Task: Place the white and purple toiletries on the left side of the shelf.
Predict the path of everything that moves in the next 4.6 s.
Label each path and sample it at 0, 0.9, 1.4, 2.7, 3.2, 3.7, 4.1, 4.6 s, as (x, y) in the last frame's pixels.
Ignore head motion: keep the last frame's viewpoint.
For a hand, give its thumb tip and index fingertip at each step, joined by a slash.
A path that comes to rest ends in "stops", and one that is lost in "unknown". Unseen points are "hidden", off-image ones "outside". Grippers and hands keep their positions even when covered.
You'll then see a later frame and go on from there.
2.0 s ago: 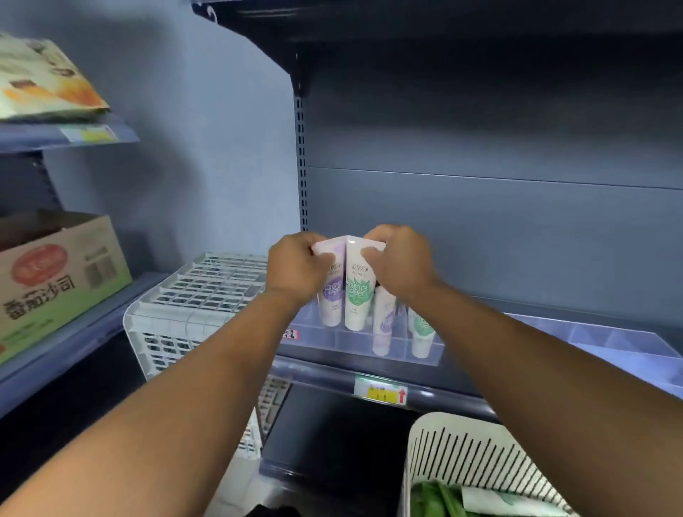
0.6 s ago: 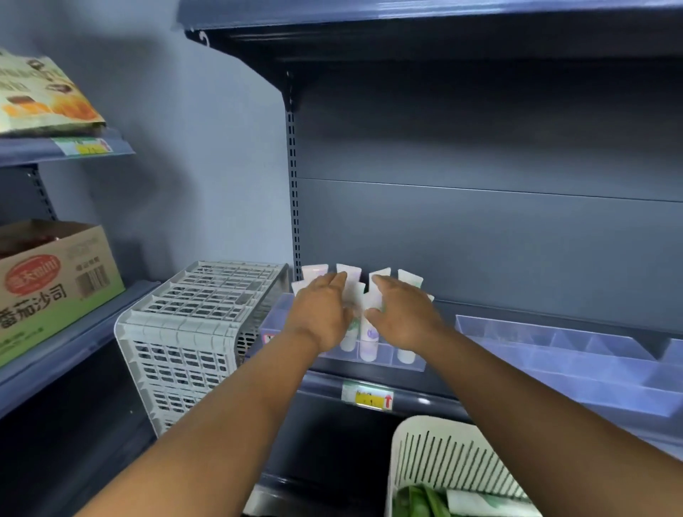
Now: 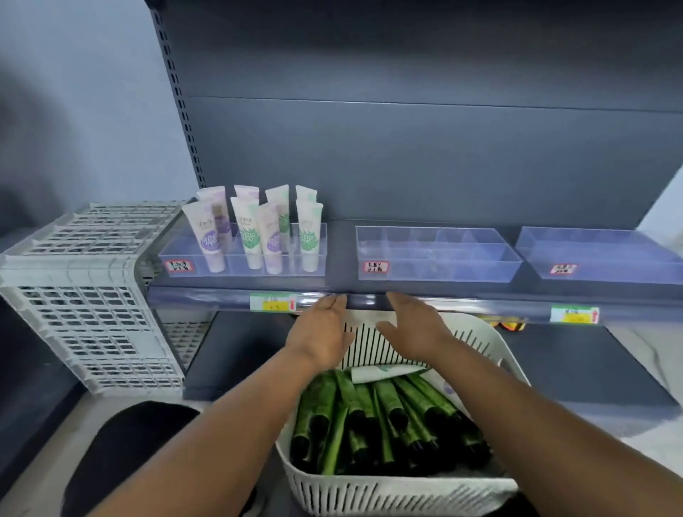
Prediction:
white tube with green label: (384, 372) (384, 372) (401, 393) (175, 230) (149, 201) (169, 223) (172, 229) (170, 229)
white tube with purple label: (443, 388) (436, 391) (434, 392) (201, 205) (151, 149) (168, 177) (178, 198) (183, 202)
left hand: (354, 326)/(343, 286) (385, 384)/(386, 364) (393, 390)/(392, 378) (151, 196)/(162, 190) (129, 174)/(134, 169) (156, 202)/(157, 197) (162, 208)/(163, 202) (158, 204)/(160, 187)
right hand: (377, 319)/(389, 291) (432, 397)/(437, 378) (417, 392)/(423, 367) (215, 167)/(211, 169) (168, 121)/(170, 124) (174, 155)/(175, 154) (180, 181)/(185, 184) (209, 173)/(197, 172)

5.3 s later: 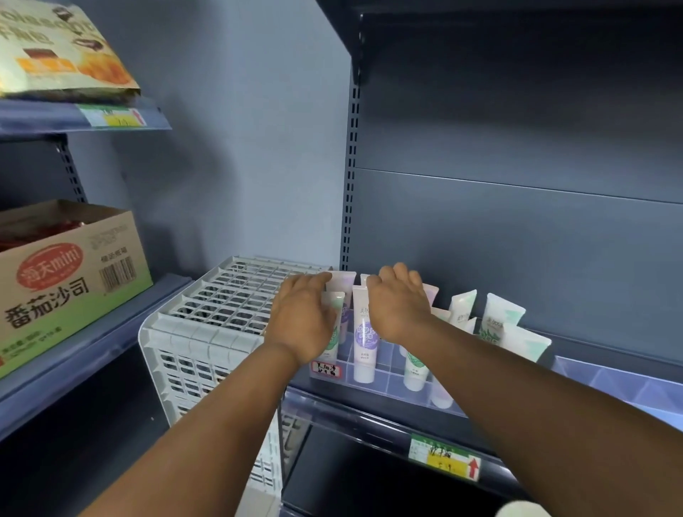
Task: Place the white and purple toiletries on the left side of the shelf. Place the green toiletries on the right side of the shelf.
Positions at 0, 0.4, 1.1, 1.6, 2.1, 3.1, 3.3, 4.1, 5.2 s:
green tube with black cap: hidden hidden hidden hidden hidden outside outside outside (602, 368)
green tube with black cap: hidden hidden hidden hidden hidden outside outside outside (619, 360)
left hand: (331, 299)/(327, 264) (336, 305)/(333, 269) (398, 365)/(389, 304) outside/(536, 464) outside outside outside outside (634, 373)/(614, 319)
right hand: (379, 310)/(369, 282) (385, 308)/(376, 289) (439, 377)/(439, 327) outside/(616, 487) outside outside outside outside (665, 370)/(660, 333)

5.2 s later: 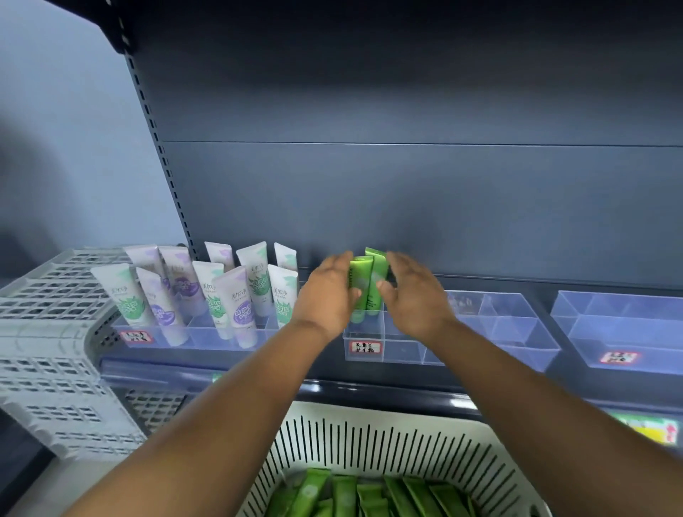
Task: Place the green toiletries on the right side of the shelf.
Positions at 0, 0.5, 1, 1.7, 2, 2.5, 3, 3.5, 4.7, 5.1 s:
green tube with black cap: hidden hidden hidden hidden (313, 493) (287, 501) (292, 498) (344, 420) (358, 312) (357, 316)
green tube with black cap: hidden hidden hidden hidden hidden hidden (333, 509) (381, 427) (378, 308) (378, 310)
left hand: (356, 287)/(349, 247) (334, 449)/(322, 389) outside/(319, 469) (303, 500)/(305, 488) (319, 503)/(311, 492) (290, 488)/(280, 461) (294, 477)/(295, 465) (332, 391)/(346, 386) (353, 291)/(356, 277) (349, 356)/(344, 308)
right hand: (378, 280)/(387, 252) (365, 450)/(379, 396) outside/(358, 479) outside (330, 511)/(334, 516) outside/(329, 509) (317, 478)/(321, 497) (381, 378)/(381, 392) (383, 276)/(378, 278) (381, 363)/(400, 320)

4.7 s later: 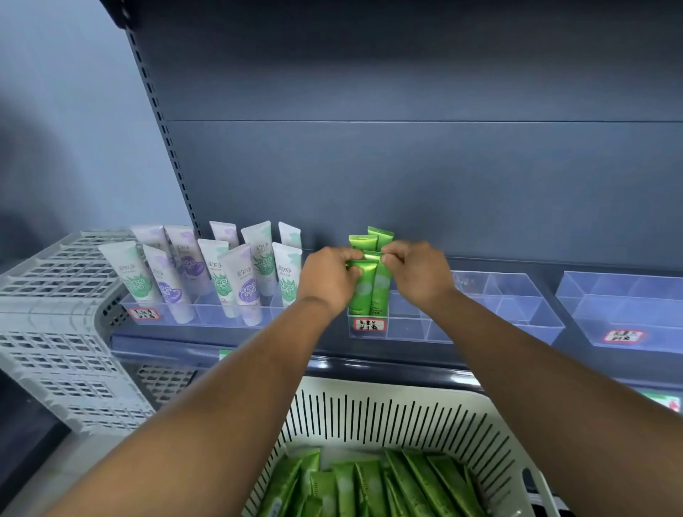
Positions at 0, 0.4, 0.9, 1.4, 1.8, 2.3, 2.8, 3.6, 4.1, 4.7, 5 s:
green tube with black cap: hidden hidden hidden hidden outside outside (369, 453) (419, 246) (405, 260) (401, 271) (401, 271)
green tube with black cap: hidden hidden hidden hidden outside outside (401, 433) (439, 240) (419, 258) (418, 266) (418, 266)
left hand: (356, 268)/(359, 254) (353, 330)/(348, 284) (333, 467)/(329, 404) outside/(327, 498) (300, 516)/(302, 485) (293, 496)/(289, 498) (371, 405)/(374, 409) (419, 207)/(425, 205) (406, 232)/(410, 229) (407, 234)/(402, 216) (400, 293)/(390, 237)
right hand: (387, 254)/(382, 256) (384, 337)/(403, 296) (371, 461)/(389, 404) outside/(356, 470) (313, 506)/(311, 461) (339, 480)/(337, 476) (404, 384)/(399, 383) (453, 196)/(441, 198) (422, 224)/(412, 231) (422, 241)/(426, 212) (417, 293)/(428, 248)

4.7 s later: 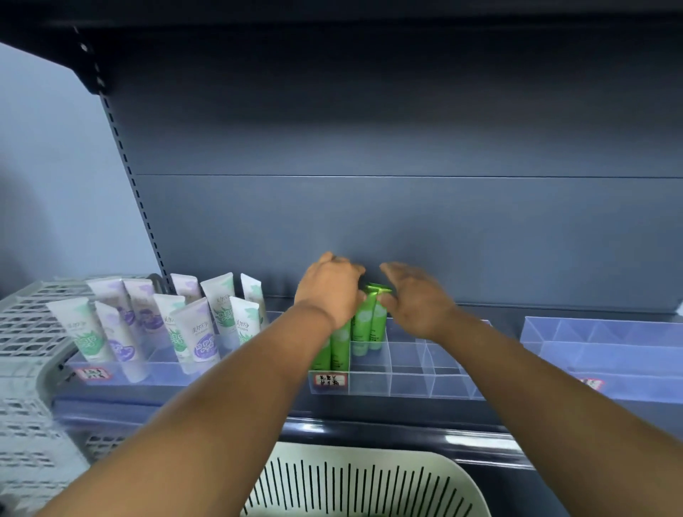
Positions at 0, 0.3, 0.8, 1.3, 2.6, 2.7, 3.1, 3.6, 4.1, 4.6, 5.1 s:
green tube with black cap: hidden hidden hidden hidden outside outside outside outside (371, 359) (370, 330) (362, 351)
green tube with black cap: hidden hidden hidden outside outside outside outside outside (394, 358) (387, 336) (382, 346)
left hand: (363, 287)/(360, 268) (352, 350)/(343, 292) (307, 514)/(295, 436) outside outside outside outside (323, 481)/(328, 473) (368, 309)/(375, 305) (371, 285)/(375, 281) (360, 314)/(368, 313)
right hand: (379, 293)/(384, 263) (370, 349)/(383, 301) (329, 508)/(344, 434) outside/(302, 515) outside outside outside (366, 479)/(366, 486) (418, 293)/(421, 306) (401, 295)/(399, 311) (391, 302)/(391, 320)

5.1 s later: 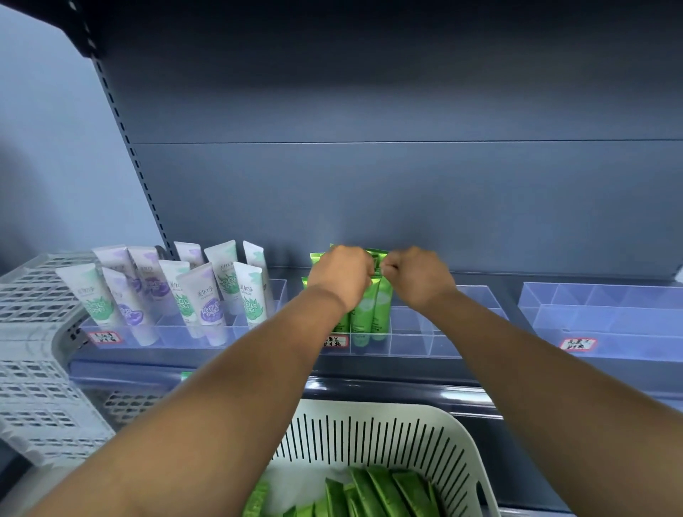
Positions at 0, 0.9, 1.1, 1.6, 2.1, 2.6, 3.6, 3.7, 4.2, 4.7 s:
green tube with black cap: hidden hidden hidden hidden outside outside (441, 299) (438, 275) (412, 274) (408, 285)
green tube with black cap: hidden hidden hidden hidden outside outside (460, 284) (456, 265) (425, 272) (423, 283)
left hand: (360, 276)/(368, 276) (317, 476)/(304, 406) (302, 512)/(296, 440) outside/(294, 489) outside/(303, 500) (300, 502)/(301, 495) (424, 250)/(431, 245) (423, 232)/(430, 228) (406, 242)/(408, 241) (407, 248)/(407, 236)
right hand: (391, 265)/(391, 282) (332, 477)/(348, 408) (320, 507)/(333, 440) outside/(326, 469) (331, 508)/(322, 491) (330, 485)/(327, 489) (466, 229)/(447, 231) (465, 214)/(451, 219) (430, 239)/(420, 244) (420, 247)/(415, 239)

